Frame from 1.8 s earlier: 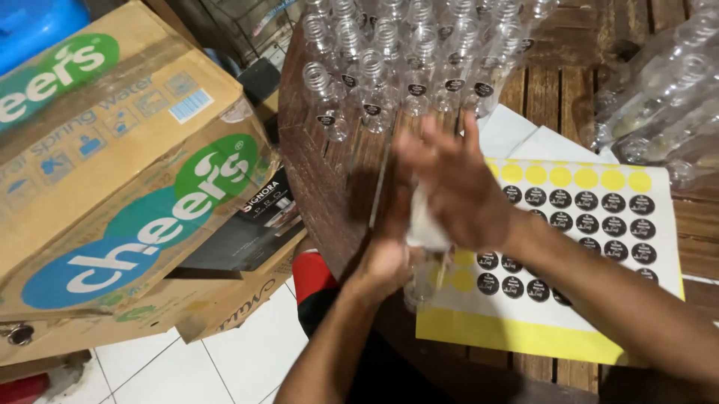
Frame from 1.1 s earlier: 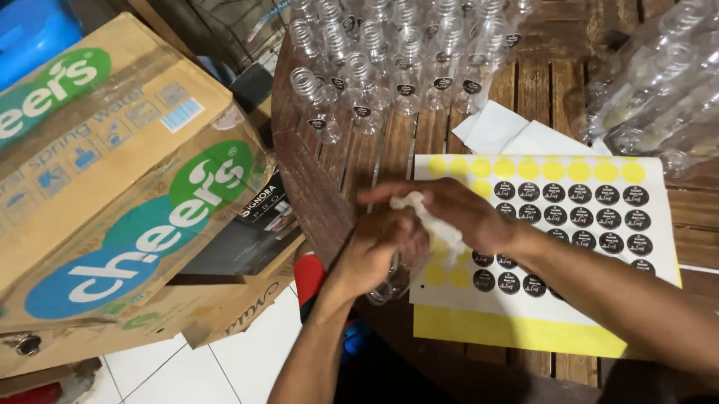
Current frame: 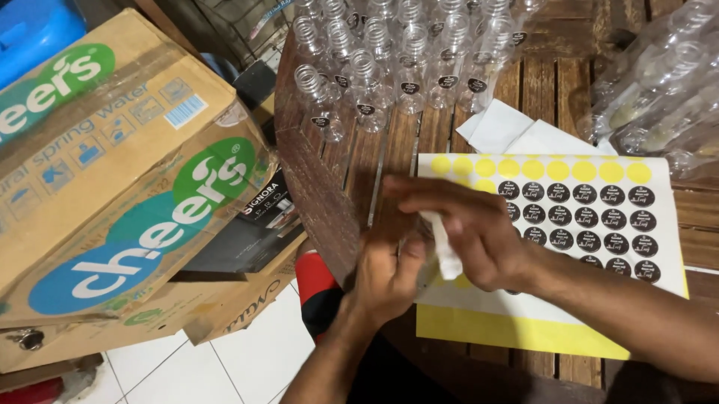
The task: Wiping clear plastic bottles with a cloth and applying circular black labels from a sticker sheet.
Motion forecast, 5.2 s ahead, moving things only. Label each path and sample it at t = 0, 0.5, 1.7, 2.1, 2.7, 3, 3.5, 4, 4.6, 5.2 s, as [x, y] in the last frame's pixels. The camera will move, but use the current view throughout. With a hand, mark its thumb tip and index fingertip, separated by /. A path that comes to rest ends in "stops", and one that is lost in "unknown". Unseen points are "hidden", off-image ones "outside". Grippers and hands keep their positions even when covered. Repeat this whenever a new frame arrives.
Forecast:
clear plastic bottle with black round label: [418, 252] [412, 287] [416, 267] [414, 165] [445, 172] [440, 171] [447, 181] [452, 159] [443, 154] [459, 128]
white wiping cloth: [443, 245] [435, 261] [440, 221] [488, 130] [454, 125] [455, 120] [476, 118] [472, 123] [469, 112] [508, 102]
left hand: [416, 241]/[427, 243] [407, 242]/[406, 217] [408, 186]/[451, 192] [377, 138]/[430, 127] [451, 156]/[460, 144] [437, 119]/[462, 122] [451, 136]/[462, 132] [469, 151]/[446, 127] [440, 140]/[425, 124] [457, 149]/[438, 110]
right hand: [450, 227]/[405, 202] [434, 249]/[377, 231] [427, 213]/[390, 195] [478, 121]/[466, 107] [438, 123]/[427, 108] [467, 139]/[444, 90] [472, 115]/[448, 99] [471, 127]/[453, 115] [488, 104]/[456, 93] [506, 97]/[504, 69]

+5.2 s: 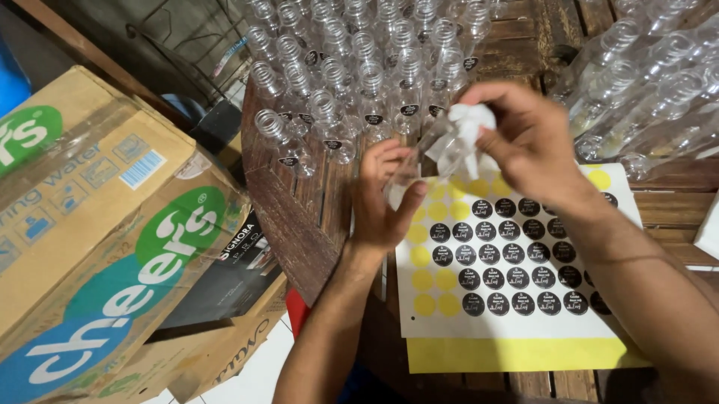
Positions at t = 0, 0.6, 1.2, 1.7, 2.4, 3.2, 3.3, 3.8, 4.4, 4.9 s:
clear plastic bottle with black round label: [425, 163] [458, 141] [454, 151] [387, 153] [373, 152] [371, 148] [374, 145] [399, 159] [420, 167] [409, 163]
white wiping cloth: [467, 135] [505, 110] [477, 117] [425, 145] [432, 143] [430, 145] [433, 151] [423, 157] [417, 153] [407, 177]
left hand: [425, 185]/[403, 144] [444, 192]/[421, 149] [455, 197]/[433, 170] [435, 177]/[382, 139] [396, 165]/[363, 140] [396, 160]/[358, 140] [391, 159]/[358, 140] [386, 166]/[373, 143] [402, 164]/[416, 149] [385, 153]/[416, 151]
right hand: [465, 130]/[459, 105] [506, 103]/[525, 76] [483, 112]/[479, 74] [437, 142]/[411, 122] [446, 139]/[420, 130] [442, 134]/[425, 121] [445, 134]/[430, 120] [431, 157]/[424, 129] [430, 166]/[410, 162] [423, 176]/[399, 172]

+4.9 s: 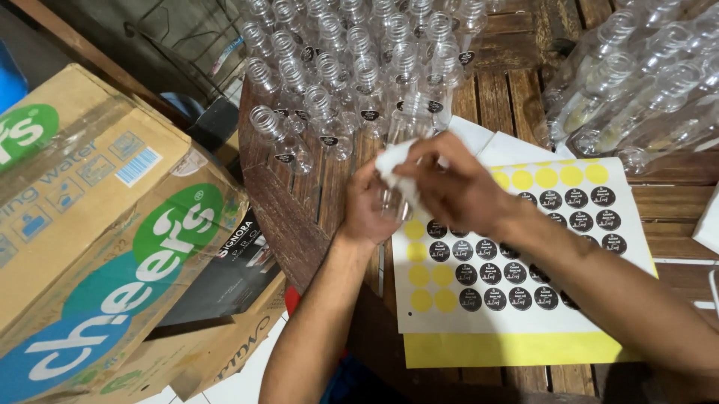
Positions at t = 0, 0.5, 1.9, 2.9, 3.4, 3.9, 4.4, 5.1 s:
clear plastic bottle with black round label: [404, 157] [419, 183] [423, 164] [393, 160] [415, 173] [406, 173] [391, 174] [401, 193]
white wiping cloth: [401, 171] [453, 136] [441, 119] [378, 199] [397, 188] [398, 194] [391, 204] [404, 197]
left hand: [380, 148]/[411, 145] [401, 168]/[443, 168] [419, 181]/[411, 141] [376, 156]/[394, 128] [386, 173]/[414, 150] [376, 184]/[398, 161] [358, 180]/[387, 150] [372, 199]/[401, 174]
right hand: [417, 170]/[393, 166] [457, 122]/[444, 109] [452, 118]/[458, 89] [404, 262]/[387, 255] [429, 256]/[391, 232] [410, 274]/[382, 258] [395, 282]/[352, 263] [408, 271]/[363, 251]

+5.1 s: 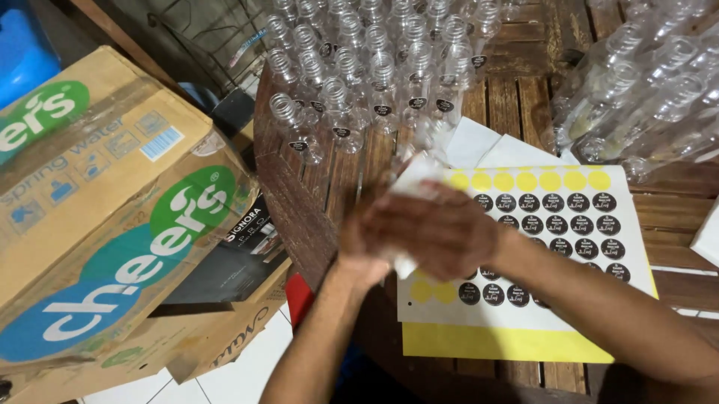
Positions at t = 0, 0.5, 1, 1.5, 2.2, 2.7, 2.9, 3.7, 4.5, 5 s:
clear plastic bottle with black round label: [410, 185] [391, 166] [417, 225] [419, 215] [390, 216] [397, 226] [382, 189] [410, 231] [420, 218] [392, 151]
white wiping cloth: [413, 185] [388, 213] [439, 162] [409, 170] [392, 188] [407, 184] [376, 226] [404, 192] [411, 179] [392, 179]
left hand: [382, 188]/[411, 166] [368, 169]/[400, 143] [394, 213]/[424, 189] [398, 199]/[411, 182] [362, 184]/[401, 177] [381, 191]/[403, 195] [380, 187]/[403, 192] [390, 192]/[426, 199] [408, 202]/[432, 205] [365, 141]/[400, 125]
right hand: [413, 255]/[371, 235] [392, 272]/[354, 259] [449, 136]/[411, 135] [425, 184]/[396, 139] [399, 226]/[368, 202] [412, 214]/[380, 187] [380, 275]/[348, 264] [413, 211]/[379, 183] [417, 176]/[392, 151] [384, 222]/[364, 189]

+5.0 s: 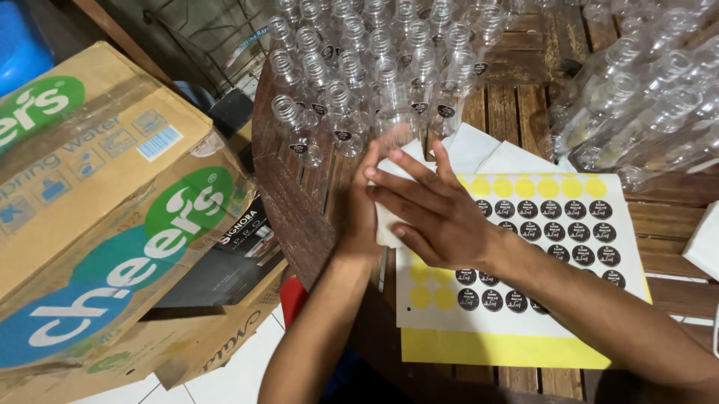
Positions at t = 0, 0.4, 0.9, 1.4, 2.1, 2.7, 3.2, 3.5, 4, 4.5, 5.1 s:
clear plastic bottle with black round label: [397, 157] [420, 199] [423, 197] [401, 175] [432, 208] [447, 202] [442, 184] [402, 194] [443, 199] [452, 192] [444, 147]
white wiping cloth: [398, 185] [416, 188] [414, 185] [403, 175] [452, 155] [465, 146] [468, 143] [399, 194] [462, 148] [470, 143] [500, 115]
left hand: [369, 146]/[404, 130] [403, 184]/[420, 175] [401, 177]/[424, 189] [409, 193]/[395, 154] [424, 187]/[449, 186] [419, 181]/[467, 192] [418, 176]/[450, 165] [409, 177]/[429, 167] [443, 195]/[447, 167] [435, 198]/[454, 198] [435, 183]/[399, 140]
right hand: [388, 228]/[369, 194] [404, 197]/[387, 178] [407, 190]/[394, 162] [387, 220]/[368, 197] [460, 141]/[435, 148] [484, 127]/[484, 162] [487, 119]/[447, 109] [396, 216]/[374, 187] [474, 127]/[446, 139] [495, 118]/[499, 154] [518, 90]/[506, 134]

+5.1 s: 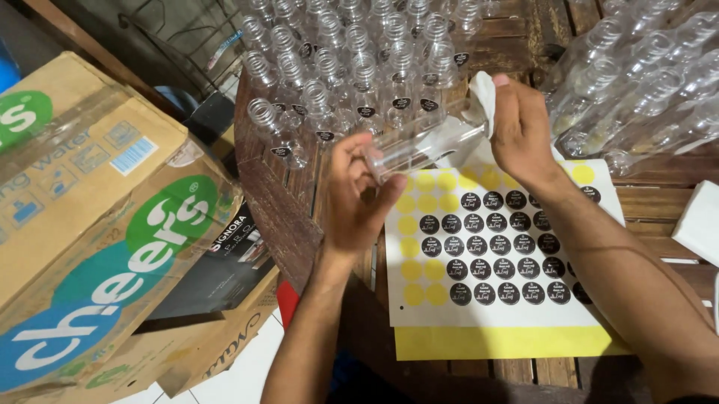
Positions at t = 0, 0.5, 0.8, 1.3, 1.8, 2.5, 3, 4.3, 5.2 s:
clear plastic bottle with black round label: [425, 144] [393, 157] [414, 222] [403, 199] [384, 218] [390, 190] [401, 208] [407, 192] [406, 190]
white wiping cloth: [481, 107] [406, 180] [421, 170] [404, 166] [385, 212] [422, 156] [400, 196] [407, 145] [407, 178]
left hand: [414, 183]/[379, 138] [375, 151]/[401, 142] [407, 179]/[440, 208] [401, 177]/[407, 187] [373, 141]/[412, 147] [350, 130]/[423, 134] [383, 147]/[413, 140] [382, 143]/[412, 140] [372, 135]/[411, 133]
right hand: [498, 81]/[488, 126] [408, 175]/[399, 119] [419, 161]/[391, 123] [406, 161]/[381, 129] [387, 215]/[362, 172] [436, 150]/[410, 119] [398, 199]/[385, 187] [405, 179]/[383, 171] [405, 183]/[391, 167]

